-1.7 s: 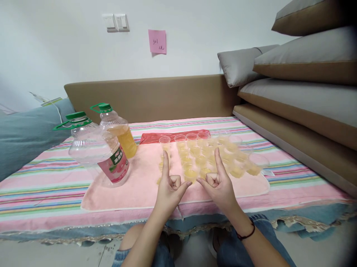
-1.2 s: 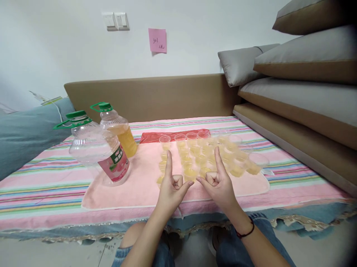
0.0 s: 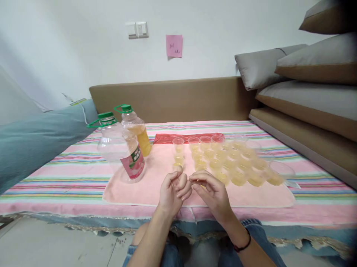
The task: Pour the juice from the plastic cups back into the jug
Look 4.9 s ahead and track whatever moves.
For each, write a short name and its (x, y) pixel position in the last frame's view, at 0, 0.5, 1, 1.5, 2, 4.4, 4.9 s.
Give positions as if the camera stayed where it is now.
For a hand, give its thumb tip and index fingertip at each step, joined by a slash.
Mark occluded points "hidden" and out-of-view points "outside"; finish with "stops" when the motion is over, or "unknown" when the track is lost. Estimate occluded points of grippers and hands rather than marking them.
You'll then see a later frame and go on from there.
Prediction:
green jug cap: (105, 116) (105, 116) (105, 119) (147, 153) (150, 165) (154, 160) (154, 160)
left hand: (180, 170)/(179, 177) (141, 161)/(103, 164) (137, 167)/(105, 169) (138, 166)/(107, 169) (139, 165)/(107, 168) (184, 184)/(168, 167) (185, 186)/(171, 168)
right hand: (193, 184)/(190, 182) (132, 134)/(129, 130) (92, 122)/(94, 119) (147, 157)/(140, 150) (151, 167)/(147, 156) unknown

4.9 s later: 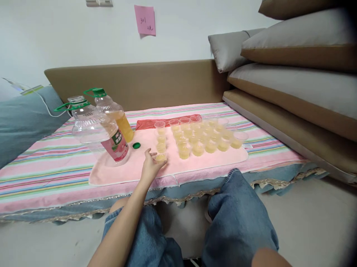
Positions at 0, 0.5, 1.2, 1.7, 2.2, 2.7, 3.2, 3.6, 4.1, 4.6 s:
clear plastic cup: (161, 156) (160, 155) (170, 141) (174, 143) (177, 143) (177, 142) (179, 138) (181, 138) (181, 139) (177, 135)
left hand: (166, 161)/(152, 149) (166, 158)/(155, 150) (179, 143)/(170, 133) (177, 147)/(174, 133) (174, 147)/(176, 132) (174, 145)/(179, 132) (175, 141)/(186, 133) (181, 139)/(193, 136) (179, 139)/(191, 135) (177, 139)/(185, 130)

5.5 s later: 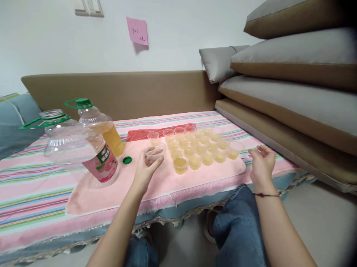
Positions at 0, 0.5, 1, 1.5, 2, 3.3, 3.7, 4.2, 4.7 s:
clear plastic cup: (155, 156) (144, 159) (149, 158) (155, 161) (159, 166) stops
clear plastic cup: (234, 150) (235, 150) (243, 147) (208, 150) (194, 153) (191, 152) (192, 152) (192, 152) (203, 148)
left hand: (164, 156)/(154, 148) (156, 156)/(145, 150) (159, 156)/(149, 150) (164, 160)/(154, 155) (169, 167)/(158, 161) stops
right hand: (247, 149)/(256, 147) (229, 155)/(236, 148) (237, 145)/(244, 140) (201, 155)/(207, 138) (192, 158)/(191, 144) (192, 157)/(188, 143) (193, 156)/(188, 143) (192, 156)/(189, 143) (196, 152)/(202, 137)

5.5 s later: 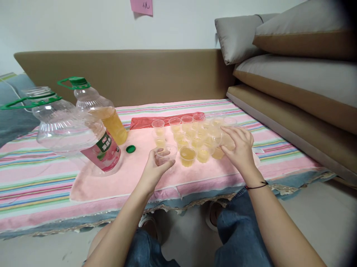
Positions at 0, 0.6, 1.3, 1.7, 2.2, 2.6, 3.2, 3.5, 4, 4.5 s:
clear plastic cup: (166, 155) (166, 155) (165, 156) (165, 155) (165, 156) (169, 157) (186, 164) (185, 163) (185, 165) (185, 167)
clear plastic cup: (220, 138) (217, 140) (214, 139) (214, 139) (214, 140) (217, 139) (198, 152) (191, 154) (195, 159) (192, 162)
left hand: (176, 158)/(163, 150) (176, 159)/(164, 150) (176, 159)/(163, 150) (176, 159)/(163, 150) (176, 159)/(163, 150) (179, 162)/(166, 151) (202, 174)/(190, 155) (199, 170)/(187, 152) (194, 173)/(187, 155) (194, 176)/(190, 155)
right hand: (222, 144)/(220, 128) (222, 144)/(214, 131) (219, 141)/(205, 135) (219, 142)/(206, 134) (218, 142)/(206, 135) (214, 143)/(212, 130) (198, 161)/(195, 142) (206, 164)/(201, 133) (202, 164)/(202, 135) (198, 171)/(199, 138)

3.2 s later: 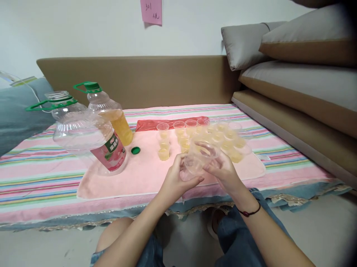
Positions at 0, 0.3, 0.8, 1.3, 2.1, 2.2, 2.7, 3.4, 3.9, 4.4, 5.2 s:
clear plastic cup: (189, 168) (188, 166) (188, 168) (188, 170) (197, 166) (198, 164) (168, 153) (162, 155) (166, 156) stops
clear plastic cup: (202, 156) (195, 158) (198, 163) (196, 166) (205, 162) (208, 162) (168, 149) (162, 151) (165, 152) stops
clear plastic cup: hidden hidden hidden hidden hidden hidden (237, 153) (248, 151) (233, 148) (224, 148) (220, 145)
left hand: (205, 178)/(194, 158) (202, 174)/(190, 155) (198, 177)/(191, 159) (197, 179)/(193, 159) (213, 180)/(195, 145) (212, 177)/(201, 149) (184, 158)/(168, 146) (179, 160)/(167, 147) (182, 160)/(170, 148) (183, 163)/(171, 148) (183, 163)/(172, 150)
right hand: (201, 164)/(199, 146) (210, 168)/(206, 137) (205, 168)/(206, 140) (201, 175)/(203, 142) (216, 169)/(222, 135) (217, 169)/(224, 135) (243, 158)/(251, 148) (243, 151)/(251, 144) (225, 152)/(232, 137) (223, 151)/(224, 137) (225, 150)/(212, 139)

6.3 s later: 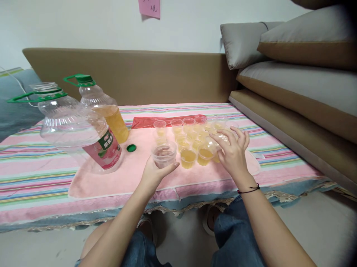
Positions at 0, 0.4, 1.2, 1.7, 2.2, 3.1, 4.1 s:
clear plastic cup: (164, 156) (170, 158) (187, 167) (189, 169) (189, 171) (165, 154) (164, 154)
clear plastic cup: (164, 152) (170, 154) (189, 163) (191, 165) (193, 169) (166, 150) (165, 150)
clear plastic cup: (218, 143) (217, 142) (217, 141) (195, 159) (200, 167) (167, 146) (166, 145)
clear plastic cup: (219, 153) (219, 153) (219, 153) (219, 153) (219, 153) (219, 153) (225, 147)
left hand: (181, 162)/(169, 148) (181, 161)/(172, 149) (196, 181)/(189, 159) (201, 183)/(192, 158) (200, 186)/(192, 168) (177, 160)/(169, 146) (177, 158)/(171, 146)
right hand: (222, 146)/(210, 136) (222, 146)/(212, 135) (208, 155)/(214, 137) (198, 176)/(198, 147) (199, 175)/(201, 144) (228, 157)/(231, 146) (218, 151)/(224, 137)

